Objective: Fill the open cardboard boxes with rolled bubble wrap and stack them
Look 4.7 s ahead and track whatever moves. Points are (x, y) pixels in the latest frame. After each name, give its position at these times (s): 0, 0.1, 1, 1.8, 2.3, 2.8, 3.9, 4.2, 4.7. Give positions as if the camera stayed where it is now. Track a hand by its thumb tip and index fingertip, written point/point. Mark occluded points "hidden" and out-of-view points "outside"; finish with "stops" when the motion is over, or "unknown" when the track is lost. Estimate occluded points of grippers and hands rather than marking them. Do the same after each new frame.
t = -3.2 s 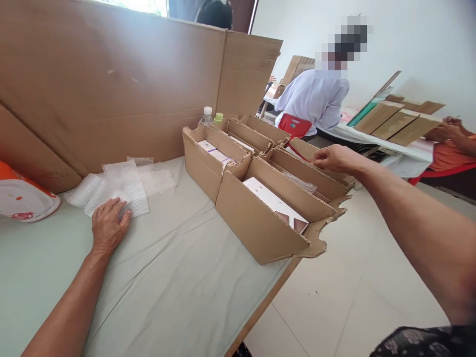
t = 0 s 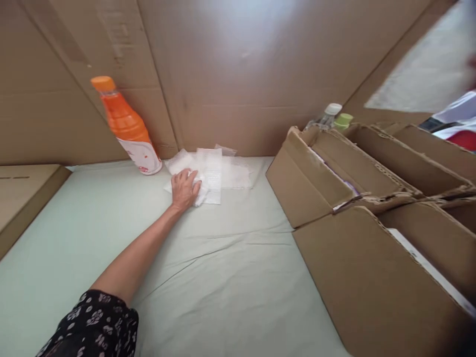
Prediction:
cardboard box with white carton: (387, 283) (387, 283) (387, 283) (387, 283) (387, 283) (403, 302) (243, 300) (165, 276) (171, 285)
small bubble wrap sheet: hidden (299, 52) (180, 185) (165, 197) stops
left hand: (198, 181)/(196, 170) (193, 176)/(185, 162) (152, 200)/(148, 187) (150, 202)/(148, 188) (148, 204)/(139, 189) (173, 324)/(170, 280) outside/(153, 315) outside/(94, 321) outside/(100, 319)

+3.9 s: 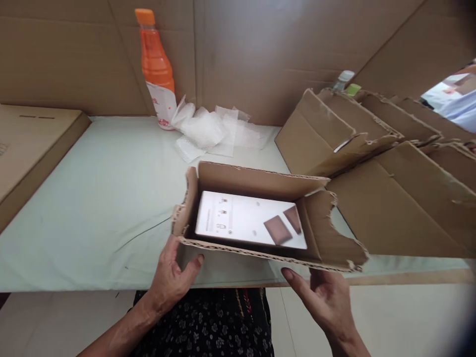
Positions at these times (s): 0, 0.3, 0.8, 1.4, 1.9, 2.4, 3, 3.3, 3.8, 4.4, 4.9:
cardboard box with white carton: (257, 220) (192, 204) (199, 206) (173, 196) (81, 159) (78, 155) stops
small bubble wrap sheet: (189, 150) (189, 150) (189, 150) (189, 150) (189, 150) (205, 157) (217, 211) (214, 227) (224, 218) (231, 224) (228, 237)
left hand: (196, 249)/(188, 223) (150, 242)/(140, 225) (148, 241)/(144, 224) (129, 230)/(124, 221) (86, 194)/(56, 186) (81, 217)/(31, 205) (211, 226)/(194, 207) (200, 245)/(184, 221) (203, 251)/(216, 237) (210, 235)/(217, 226) (213, 232)/(217, 219)
right hand: (273, 258)/(277, 263) (249, 241)/(246, 208) (183, 259)/(185, 202) (203, 231)/(210, 228) (187, 171)/(186, 163) (213, 142)/(220, 141) (238, 197)/(235, 191) (234, 254)/(223, 235) (228, 238)/(229, 218) (233, 258)/(226, 248) (230, 259)/(232, 237)

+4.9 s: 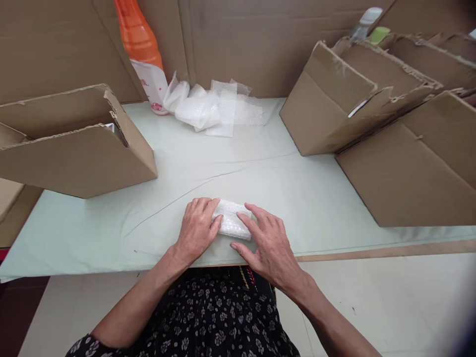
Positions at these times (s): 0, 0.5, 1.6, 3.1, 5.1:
cardboard box with white carton: (74, 146) (74, 146) (47, 141) (12, 128) outside
small bubble wrap sheet: (234, 219) (215, 220) hidden (122, 119) (107, 225)
left hand: (218, 215)/(221, 202) (218, 223)/(210, 199) (54, 160)/(43, 136) (74, 159)/(46, 130) (40, 214)/(49, 204)
right hand: (235, 240)/(236, 218) (235, 228)/(231, 220) unknown

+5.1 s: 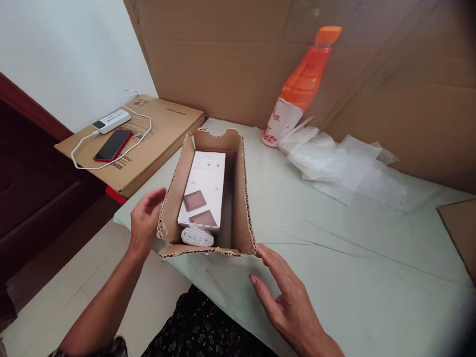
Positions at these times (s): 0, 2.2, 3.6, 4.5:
cardboard box with white carton: (208, 196) (180, 90) (186, 98) (186, 98)
cardboard box with tissue packs: (461, 233) (461, 233) (461, 233) (290, 188)
left hand: (166, 203)/(169, 193) (185, 130)/(159, 114) (303, 314)/(311, 265) (244, 209)/(227, 194)
right hand: (256, 275)/(252, 245) (214, 224)/(206, 207) unknown

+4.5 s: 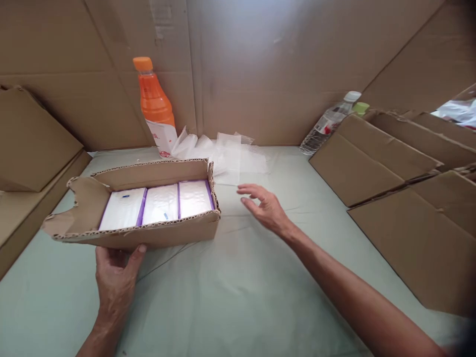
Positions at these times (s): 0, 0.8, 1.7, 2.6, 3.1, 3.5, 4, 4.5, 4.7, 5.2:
cardboard box with tissue packs: (149, 208) (153, 217) (153, 217) (153, 217) (153, 217) (153, 217) (153, 217) (153, 217) (163, 206) (208, 219)
wide bubble wrap sheet: (228, 159) (316, 243) (316, 319) (228, 292) (219, 301) (156, 178) (170, 191) (156, 200) (163, 189) (205, 221)
left hand: (142, 241)/(122, 234) (139, 266)/(93, 252) (241, 321)/(234, 285) (182, 300)/(194, 289) (172, 310)/(173, 302) (9, 203)/(66, 190) unknown
right hand: (241, 201)/(233, 195) (351, 215)/(346, 221) (344, 282)/(341, 283) (269, 289)/(258, 276) (255, 287)/(246, 272) (202, 173)/(195, 173) (186, 170)/(213, 174) (240, 196)/(235, 193) (207, 221)/(208, 206) (242, 237)/(244, 228)

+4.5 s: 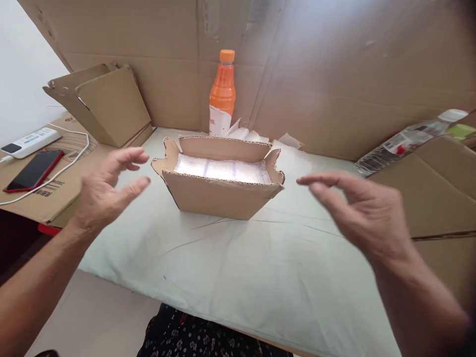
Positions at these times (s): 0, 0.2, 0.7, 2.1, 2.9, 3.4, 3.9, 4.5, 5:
cardboard box with tissue packs: (219, 178) (218, 179) (256, 200) (24, 143) (107, 154) stops
cardboard box with red snack bags: (450, 263) (450, 263) (450, 263) (450, 263) (450, 263) hidden hidden (234, 182) (213, 182)
wide bubble wrap sheet: (222, 170) (221, 165) (254, 201) hidden hidden hidden hidden hidden hidden
left hand: (151, 174)/(142, 146) (187, 192)/(182, 163) (212, 254)/(186, 186) (86, 182)/(53, 149) (225, 240)/(227, 220) (224, 248)/(223, 219) unknown
right hand: (306, 181)/(297, 180) (255, 201)/(256, 190) (284, 225)/(284, 219) (182, 212)/(173, 212) (428, 264)/(422, 245) unknown

